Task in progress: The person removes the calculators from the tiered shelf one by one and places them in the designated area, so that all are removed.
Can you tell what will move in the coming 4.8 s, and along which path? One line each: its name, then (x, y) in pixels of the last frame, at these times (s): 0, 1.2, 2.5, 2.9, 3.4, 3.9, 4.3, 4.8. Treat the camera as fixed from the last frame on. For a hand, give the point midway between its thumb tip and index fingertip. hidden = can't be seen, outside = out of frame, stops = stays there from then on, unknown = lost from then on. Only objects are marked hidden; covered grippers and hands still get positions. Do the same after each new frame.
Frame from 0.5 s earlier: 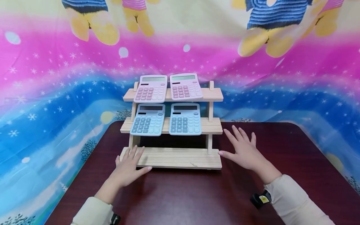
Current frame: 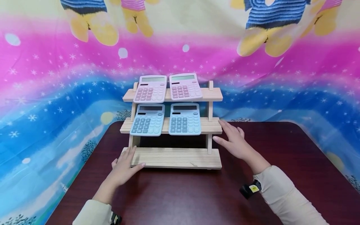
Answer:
left hand: (141, 154) (129, 155) (124, 158) (125, 158) unknown
right hand: (218, 128) (209, 101) (204, 93) (202, 93) stops

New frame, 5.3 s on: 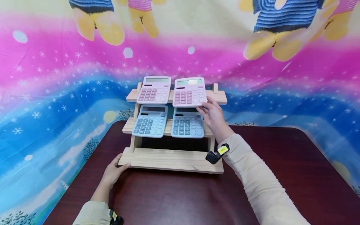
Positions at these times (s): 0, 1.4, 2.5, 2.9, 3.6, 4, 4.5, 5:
pink calculator: (190, 92) (223, 115) (252, 139) (250, 145) (245, 149) (242, 150) stops
right hand: (206, 98) (244, 125) (272, 152) (269, 157) (263, 161) (260, 160) stops

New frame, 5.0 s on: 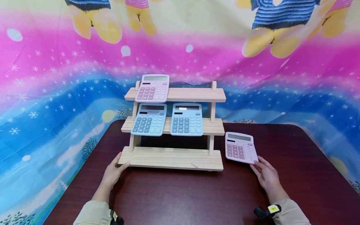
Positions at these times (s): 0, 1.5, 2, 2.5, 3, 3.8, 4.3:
right hand: (257, 157) (261, 156) (253, 149) (243, 139) (229, 128) (207, 112) (192, 101)

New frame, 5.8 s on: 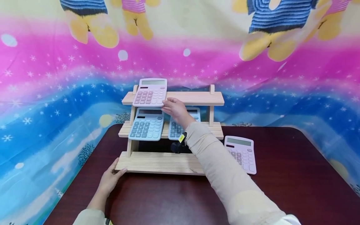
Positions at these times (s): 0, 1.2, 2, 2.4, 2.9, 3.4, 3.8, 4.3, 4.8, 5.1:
pink calculator: (151, 92) (151, 92) (161, 97) (170, 100) (177, 101) (187, 106) (193, 110) (202, 117) (217, 121) (225, 124)
right hand: (166, 100) (162, 98) (178, 105) (188, 109) (198, 111) (208, 116) (214, 120) (225, 128) (239, 135) (248, 139)

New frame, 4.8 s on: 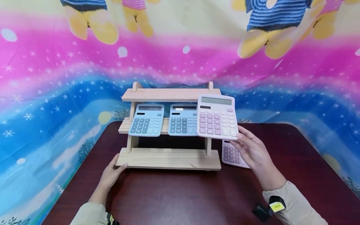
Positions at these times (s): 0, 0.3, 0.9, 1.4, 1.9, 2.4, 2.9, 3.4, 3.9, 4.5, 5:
pink calculator: (217, 116) (225, 119) (235, 124) (247, 131) (256, 138) (263, 145) (270, 149) (271, 152) (271, 155) stops
right hand: (238, 130) (246, 133) (257, 140) (269, 148) (276, 154) (282, 160) (289, 165) (290, 167) (291, 169) (293, 170) (295, 173)

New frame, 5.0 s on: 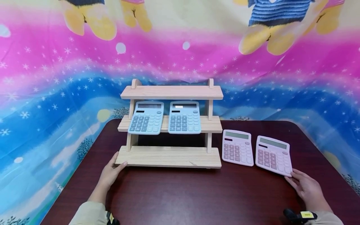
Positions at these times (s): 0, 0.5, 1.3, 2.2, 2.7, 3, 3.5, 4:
right hand: (296, 171) (300, 175) (303, 175) (287, 164) (274, 158) (265, 157) (248, 153) (238, 148)

